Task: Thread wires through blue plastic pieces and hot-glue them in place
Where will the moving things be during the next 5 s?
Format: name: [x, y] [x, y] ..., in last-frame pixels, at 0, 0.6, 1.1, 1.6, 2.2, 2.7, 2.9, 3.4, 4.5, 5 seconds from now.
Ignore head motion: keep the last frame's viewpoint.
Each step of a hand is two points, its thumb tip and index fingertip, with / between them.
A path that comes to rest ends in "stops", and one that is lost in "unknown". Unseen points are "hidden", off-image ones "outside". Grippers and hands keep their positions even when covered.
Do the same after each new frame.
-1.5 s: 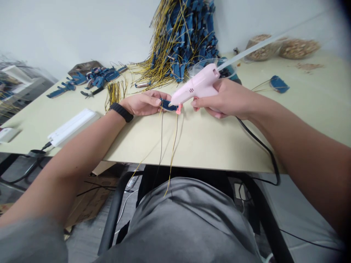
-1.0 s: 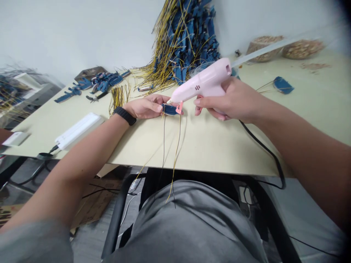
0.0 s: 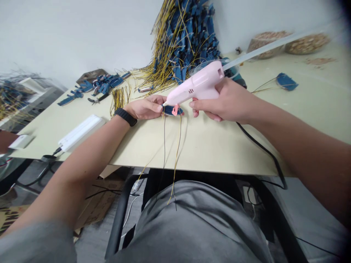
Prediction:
left hand: [164, 110]/[176, 106] [163, 110]/[174, 108] [162, 111]/[174, 107] [161, 111]/[176, 107] [161, 110]/[179, 108] [160, 109]/[176, 108] [162, 109]/[178, 108] [164, 109]/[176, 109] [159, 106]/[175, 108] [157, 106]/[175, 108]
right hand: [188, 106]/[189, 109] [185, 108]/[196, 111] [187, 106]/[194, 110] [191, 107]/[197, 111] [187, 109]/[201, 110] [188, 109]/[202, 110] [189, 109]/[201, 110] [187, 108]/[199, 111] stops

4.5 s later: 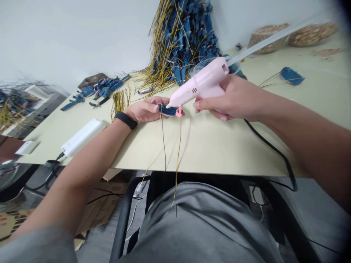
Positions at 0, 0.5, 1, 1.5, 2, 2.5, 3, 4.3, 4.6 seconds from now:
pink hot glue gun: [205, 81] [204, 80] [203, 83] [203, 85] [203, 84] [202, 85] hidden hidden outside
left hand: [158, 108]/[175, 108] [157, 107]/[175, 108] [159, 108]/[179, 110] [162, 113]/[178, 115] [165, 114]/[172, 114] [165, 115]/[174, 114] [161, 113]/[175, 113] [161, 117]/[172, 114] [162, 117]/[175, 111]

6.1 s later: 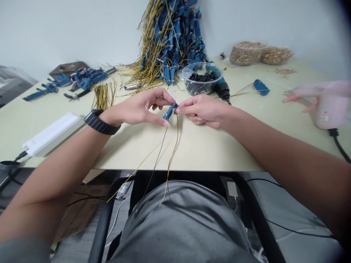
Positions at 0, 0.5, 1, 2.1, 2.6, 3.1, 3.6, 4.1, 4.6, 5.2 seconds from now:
right hand: [173, 113]/[177, 114] [176, 113]/[179, 114] [172, 115]/[178, 115] [171, 116]/[179, 117] [171, 116]/[178, 117] [173, 115]/[179, 117] [173, 116]/[178, 118] [169, 115]/[179, 117] [172, 116]/[178, 117] [167, 117]/[179, 118]

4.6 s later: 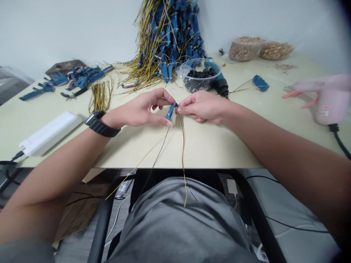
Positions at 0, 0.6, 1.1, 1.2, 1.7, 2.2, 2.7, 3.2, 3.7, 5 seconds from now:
left hand: [176, 131]/[173, 106] [176, 131]/[173, 107] [175, 130]/[172, 107] [174, 130]/[172, 107] [174, 130]/[172, 107] [175, 130]/[172, 108] [173, 129]/[172, 107] [171, 128]/[171, 105] [167, 120]/[169, 100] [167, 119]/[169, 98]
right hand: [171, 113]/[176, 115] [165, 114]/[177, 115] [176, 103]/[181, 103] [174, 103]/[179, 103] [175, 99]/[181, 100] [173, 99]/[181, 99] [175, 103]/[177, 104] [173, 102]/[177, 102] [172, 101]/[180, 100] [165, 113]/[175, 115]

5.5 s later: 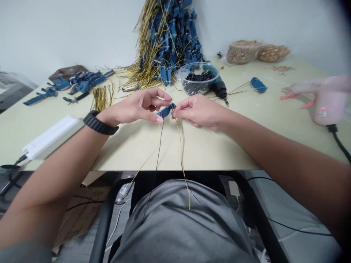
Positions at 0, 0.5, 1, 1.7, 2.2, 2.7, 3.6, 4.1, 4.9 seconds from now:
blue plastic piece with wires: [166, 111] [166, 112] [166, 113] [164, 114] [156, 112] [144, 71] [261, 92] [264, 97] [270, 105]
left hand: [164, 126]/[169, 103] [165, 128]/[171, 105] [166, 130]/[171, 106] [165, 129]/[169, 108] [149, 124]/[172, 106] [144, 74]/[160, 88] [149, 74]/[154, 93] [183, 92]/[170, 102] [283, 116]/[273, 93]
right hand: [166, 118]/[174, 119] [164, 118]/[173, 120] [171, 114]/[178, 113] [167, 109]/[165, 113] [163, 102]/[163, 111] [170, 45]/[163, 64] [264, 88]/[271, 90] unknown

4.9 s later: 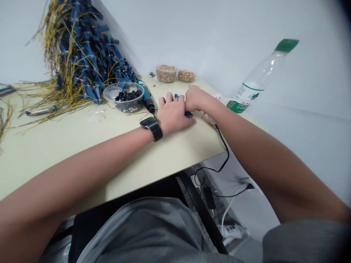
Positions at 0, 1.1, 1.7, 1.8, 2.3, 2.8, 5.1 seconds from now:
left hand: [195, 122]/[187, 106] [188, 121]/[183, 115] [187, 121]/[183, 115] [187, 121]/[183, 115] [187, 122]/[183, 112] [188, 120]/[183, 107] [82, 119]/[58, 126]
right hand: [187, 111]/[185, 111] [198, 115]/[191, 116] [197, 118]/[190, 122] [197, 118]/[191, 123] [198, 118]/[192, 123] [200, 119]/[193, 120] [176, 96]/[182, 92]

